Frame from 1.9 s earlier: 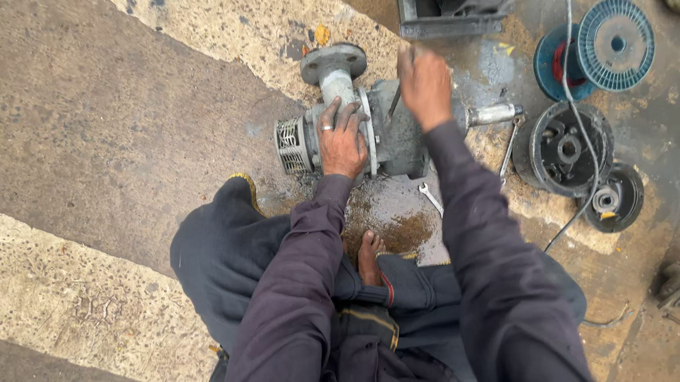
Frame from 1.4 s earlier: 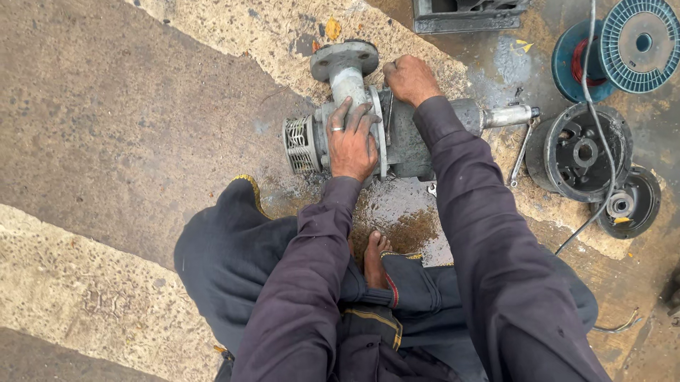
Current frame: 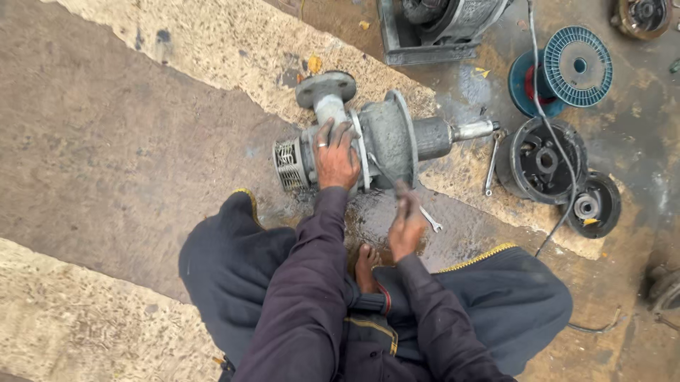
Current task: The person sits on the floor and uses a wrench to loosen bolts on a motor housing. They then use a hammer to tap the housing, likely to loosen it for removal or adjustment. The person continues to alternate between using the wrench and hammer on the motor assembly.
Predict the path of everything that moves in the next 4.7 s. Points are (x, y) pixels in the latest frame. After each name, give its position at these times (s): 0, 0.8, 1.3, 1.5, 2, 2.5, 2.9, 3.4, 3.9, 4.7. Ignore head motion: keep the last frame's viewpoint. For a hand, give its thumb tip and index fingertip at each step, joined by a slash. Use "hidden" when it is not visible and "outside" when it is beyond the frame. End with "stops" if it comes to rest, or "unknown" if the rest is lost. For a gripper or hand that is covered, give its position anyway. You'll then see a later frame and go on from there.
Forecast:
dark steel wrench: (382, 174) (374, 131) (371, 137) (370, 137) (373, 136) (374, 156) (375, 173) (376, 195) (394, 167) (377, 127)
right hand: (402, 198)/(401, 190) (374, 85)/(377, 86) (373, 95)/(373, 92) (373, 93)/(373, 88) (376, 93)/(379, 84) (359, 100)/(367, 101) (370, 129)/(375, 127) (371, 217)/(388, 191) (407, 166)/(409, 166) (371, 84)/(385, 103)

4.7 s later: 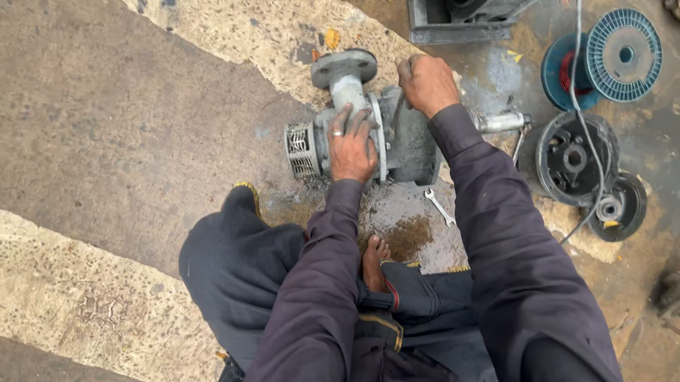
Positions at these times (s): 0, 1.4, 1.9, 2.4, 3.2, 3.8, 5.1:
dark steel wrench: (397, 112) (402, 123) (397, 166) (409, 119) (417, 129) (424, 136) (426, 156)
right hand: (396, 65)/(408, 86) (412, 77)/(421, 86) (408, 190)/(409, 182) (420, 81)/(426, 96) (398, 146)/(405, 141) (452, 121)/(443, 126) (458, 162)/(449, 158)

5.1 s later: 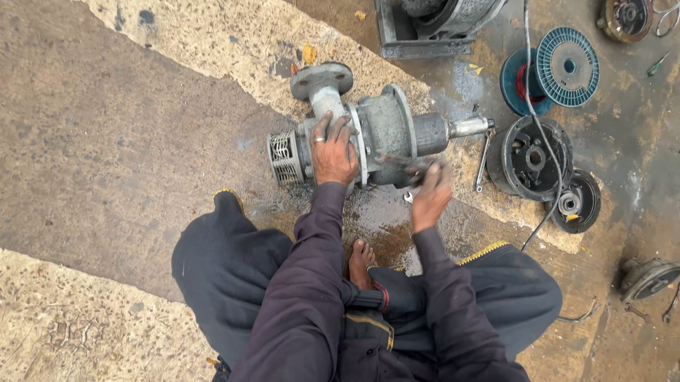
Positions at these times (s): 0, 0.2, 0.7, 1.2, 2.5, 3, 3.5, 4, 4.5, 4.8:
grey metal pump and motor assembly: (376, 139) (376, 139) (376, 139) (376, 139) (363, 141) (360, 144) (355, 142) stops
dark steel wrench: (402, 161) (405, 154) (373, 126) hidden (433, 200) (429, 203) (423, 202) (440, 204) (421, 233) (443, 256)
small metal nut: hidden hidden hidden hidden hidden hidden hidden hidden (376, 201) (419, 263)
left hand: (348, 145)/(353, 134) (349, 145)/(352, 133) (348, 148)/(352, 135) (351, 148)/(355, 136) (347, 155)/(339, 134) (344, 153)/(339, 134) (341, 151)/(336, 134) (344, 150)/(337, 135) (372, 209)/(366, 193) (395, 261)/(391, 211)
right hand: (431, 166)/(422, 162) (435, 143)/(430, 138) (378, 86)/(377, 75) (375, 115)/(381, 104) (438, 201)/(440, 196) (430, 201)/(432, 196) (422, 201)/(425, 196) (446, 202)/(449, 197) (439, 218)/(429, 205) (437, 296)/(442, 260)

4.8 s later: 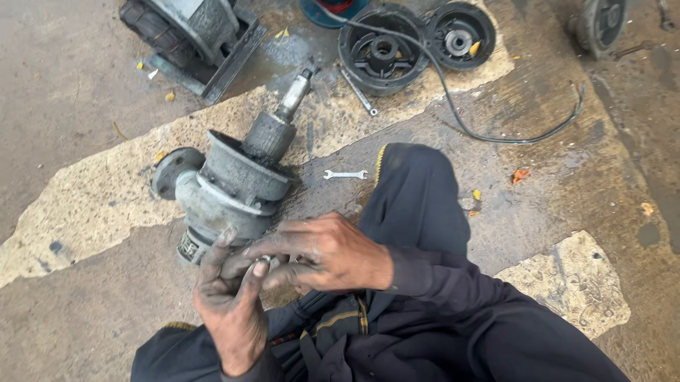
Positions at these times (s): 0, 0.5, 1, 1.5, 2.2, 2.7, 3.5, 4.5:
grey metal pump and motor assembly: (236, 185) (236, 185) (236, 185) (236, 185) (236, 185) (236, 185) (234, 178) (247, 169)
dark steel wrench: (352, 202) (417, 188) (463, 178) (457, 167) hidden hidden (355, 92) (325, 188)
small metal nut: (266, 260) (361, 192) (419, 150) (458, 122) hidden hidden hidden hidden
left hand: (261, 269)/(231, 237) (220, 279)/(218, 259) (315, 258)/(299, 260) (318, 249)/(293, 261) (325, 237)/(290, 263) (324, 237)/(298, 262) (233, 233)/(211, 223) (230, 238)/(219, 262)
right hand: (273, 282)/(253, 254) (490, 147)/(483, 141) (454, 145)/(453, 135) (457, 128)/(460, 118) (464, 106)/(466, 100) (449, 162)/(448, 161) (359, 78)/(355, 57) (305, 158)/(308, 152)

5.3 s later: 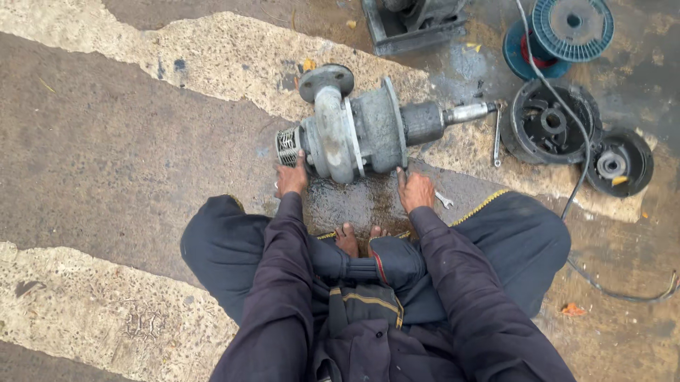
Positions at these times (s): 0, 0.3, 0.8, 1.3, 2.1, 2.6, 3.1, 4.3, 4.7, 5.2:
dark steel wrench: (402, 178) (406, 201) (376, 192) (379, 178) (372, 171) (373, 170) hidden hidden hidden hidden
large hammer with metal handle: hidden hidden hidden hidden hidden hidden hidden hidden outside (458, 163)
left hand: (304, 147)/(268, 161) (319, 157)/(296, 159) (379, 186)/(388, 189) (333, 136)/(320, 132) (347, 118)/(338, 102) (352, 124)/(346, 112) (353, 136)/(344, 117) (360, 174)/(361, 161) (364, 174)/(368, 162) (361, 168)/(370, 157)
right hand: (395, 166)/(409, 180) (426, 162)/(417, 170) (384, 203)/(390, 189) (388, 192)/(399, 199) (376, 180)/(388, 185) (372, 187)/(373, 190) (366, 183)/(374, 185) (474, 314)/(478, 324) (638, 291)/(634, 293) (489, 231)/(488, 224)

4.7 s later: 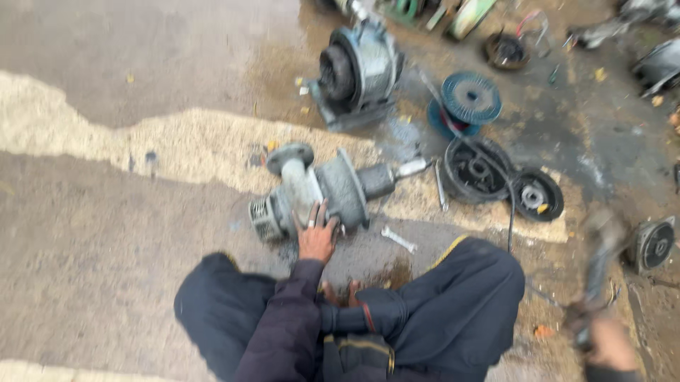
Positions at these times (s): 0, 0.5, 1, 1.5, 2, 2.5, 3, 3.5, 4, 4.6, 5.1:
large hammer with metal handle: (598, 267) (412, 205) (385, 189) (367, 214) (344, 247) (346, 256) (344, 270) (359, 258) (359, 255) (364, 240) (369, 233)
left hand: (335, 233)/(336, 222) (331, 228)/(338, 217) (327, 227)/(336, 219) (328, 228)/(334, 221) (332, 228)/(333, 218) (328, 222)/(338, 206) (329, 234)/(335, 220) (328, 223)/(336, 213) (336, 227)/(336, 223) (328, 229)/(337, 224) (322, 231)/(334, 212)
right hand: (569, 293)/(569, 296) (439, 258)/(438, 253) (398, 263)/(395, 253) (391, 274)/(386, 269) (372, 300)/(367, 293) (378, 315)/(372, 305) (352, 293)/(360, 297) (364, 284)/(367, 282) (363, 297)/(361, 288) (372, 283)/(381, 297) (387, 279)/(389, 290)

